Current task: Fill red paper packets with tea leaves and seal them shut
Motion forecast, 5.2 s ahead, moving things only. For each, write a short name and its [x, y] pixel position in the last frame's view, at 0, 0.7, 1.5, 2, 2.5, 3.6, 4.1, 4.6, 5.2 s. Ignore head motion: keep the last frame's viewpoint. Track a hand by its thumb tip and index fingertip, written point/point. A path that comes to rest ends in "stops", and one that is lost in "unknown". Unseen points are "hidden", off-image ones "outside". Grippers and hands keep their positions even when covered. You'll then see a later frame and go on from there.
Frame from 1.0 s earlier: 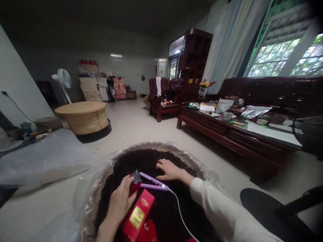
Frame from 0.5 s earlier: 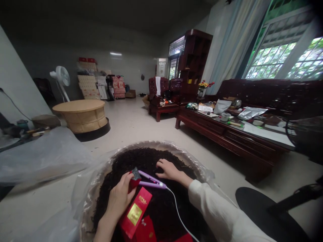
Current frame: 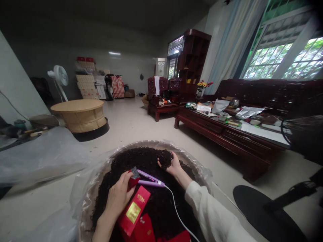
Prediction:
red tea packet with gold label: [133, 181] [134, 181] [133, 180] [129, 181] [130, 182] [128, 180] stops
handful of dark tea leaves: [165, 159] [162, 159] [138, 166] hidden hidden hidden hidden hidden hidden
left hand: [131, 186]/[134, 175] [134, 185]/[135, 174] [135, 182]/[132, 170] [131, 181]/[127, 172] [132, 182]/[127, 173] [132, 181]/[126, 171] [130, 183]/[121, 168] [130, 183]/[127, 173] [132, 179]/[122, 172]
right hand: [170, 150]/[163, 154] [164, 152]/[160, 152] [143, 151]/[134, 155] [152, 158]/[152, 154] [158, 171]/[152, 169] [133, 173]/[125, 170] [133, 177]/[123, 163] [131, 179]/[121, 171] [129, 183]/[128, 178]

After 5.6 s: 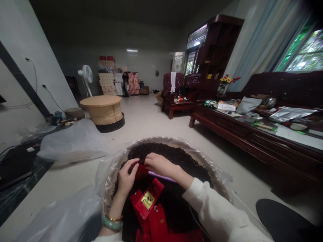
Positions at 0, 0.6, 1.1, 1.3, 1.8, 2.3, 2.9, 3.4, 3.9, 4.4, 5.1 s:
red tea packet with gold label: [141, 172] [145, 176] [142, 178] [142, 180] [142, 176] [143, 174] [147, 176] [149, 177] [148, 177] [153, 182] [146, 172]
left hand: [137, 164]/[140, 161] [139, 168]/[140, 162] [143, 180]/[144, 179] [142, 182]/[141, 181] [142, 178]/[142, 176] [145, 175]/[144, 168] [144, 166]/[143, 166] [144, 166]/[145, 165] [143, 167]/[145, 167] [148, 169]/[149, 167] [153, 177]/[149, 168]
right hand: [147, 168]/[146, 167] [148, 174]/[147, 174] [146, 178]/[148, 177] [145, 179]/[146, 178] [144, 177]/[148, 175] [145, 173]/[144, 171] [146, 165]/[148, 158] [148, 165]/[153, 164] [149, 164]/[153, 163] [149, 166]/[153, 165] [150, 168]/[150, 164]

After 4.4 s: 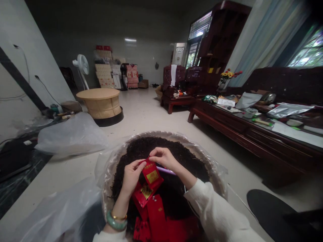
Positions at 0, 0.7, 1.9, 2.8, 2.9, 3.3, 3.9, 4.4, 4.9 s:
red tea packet with gold label: [151, 174] [145, 165] [145, 164] [143, 165] [143, 166] [145, 170] [145, 170] [146, 173] [146, 175]
left hand: [147, 162]/[147, 160] [151, 170]/[148, 161] [151, 173]/[150, 167] [151, 169]/[148, 166] [151, 170]/[149, 168] [155, 173]/[153, 172] [150, 168]/[150, 168] [150, 168]/[152, 165] [146, 163]/[146, 162]
right hand: [148, 159]/[151, 158] [149, 161]/[149, 157] [155, 165]/[151, 163] [156, 156]/[153, 149] [150, 170]/[146, 157] [138, 167]/[144, 163] [139, 167]/[144, 153] [145, 166]/[152, 161] [146, 165]/[148, 158]

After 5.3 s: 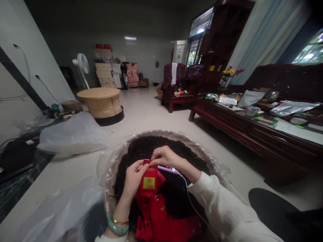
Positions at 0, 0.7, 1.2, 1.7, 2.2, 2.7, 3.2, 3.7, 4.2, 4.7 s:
purple heat sealer: [167, 169] [161, 166] [158, 164] [159, 158] [152, 162] stops
left hand: [150, 165]/[150, 162] [159, 171]/[157, 169] [150, 164]/[149, 163] [153, 166]/[151, 166] [155, 168]/[154, 167] [156, 169]/[153, 170] [147, 159]/[149, 158] stops
right hand: [148, 165]/[151, 164] [141, 169]/[149, 166] [156, 170]/[158, 161] [157, 161]/[154, 156] [151, 165]/[148, 162] [150, 163]/[149, 167] [149, 162]/[149, 164] [149, 162]/[147, 162] stops

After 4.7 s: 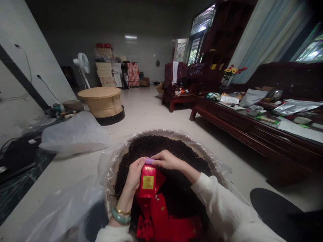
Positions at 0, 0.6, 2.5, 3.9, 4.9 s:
red tea packet with gold label: [158, 184] [158, 184] [149, 190] [147, 171] [149, 173]
purple heat sealer: [152, 161] [152, 159] [173, 171] stops
left hand: [148, 159]/[150, 159] [152, 163]/[152, 163] [136, 168]/[137, 167] [147, 167]/[149, 172] [138, 166]/[140, 167]
right hand: [150, 163]/[148, 162] [151, 160]/[149, 161] [114, 169]/[113, 171] [152, 162]/[150, 159] [152, 178]/[144, 170]

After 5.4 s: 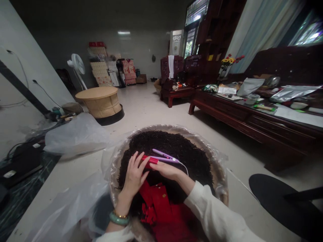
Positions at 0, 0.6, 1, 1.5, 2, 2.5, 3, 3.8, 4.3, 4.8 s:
red tea packet with gold label: [148, 162] [145, 170] [133, 166] [133, 165] [134, 163] [137, 159] [148, 151] [144, 152] stops
handful of dark tea leaves: hidden hidden hidden hidden hidden [160, 150] [157, 139] [149, 144] hidden hidden
left hand: [145, 170]/[149, 158] [141, 174]/[146, 161] [136, 168]/[133, 158] [136, 167]/[132, 157] [138, 164]/[133, 154] [141, 161]/[137, 152] [150, 155]/[145, 146] [147, 153]/[141, 146] stops
right hand: [149, 164]/[142, 163] [143, 159]/[135, 168] [152, 161]/[150, 166] [142, 155]/[146, 145] [145, 162]/[146, 151] [156, 139]/[155, 141] [165, 126]/[155, 131] [152, 139]/[144, 136] [158, 157]/[155, 154] [164, 165]/[157, 158]

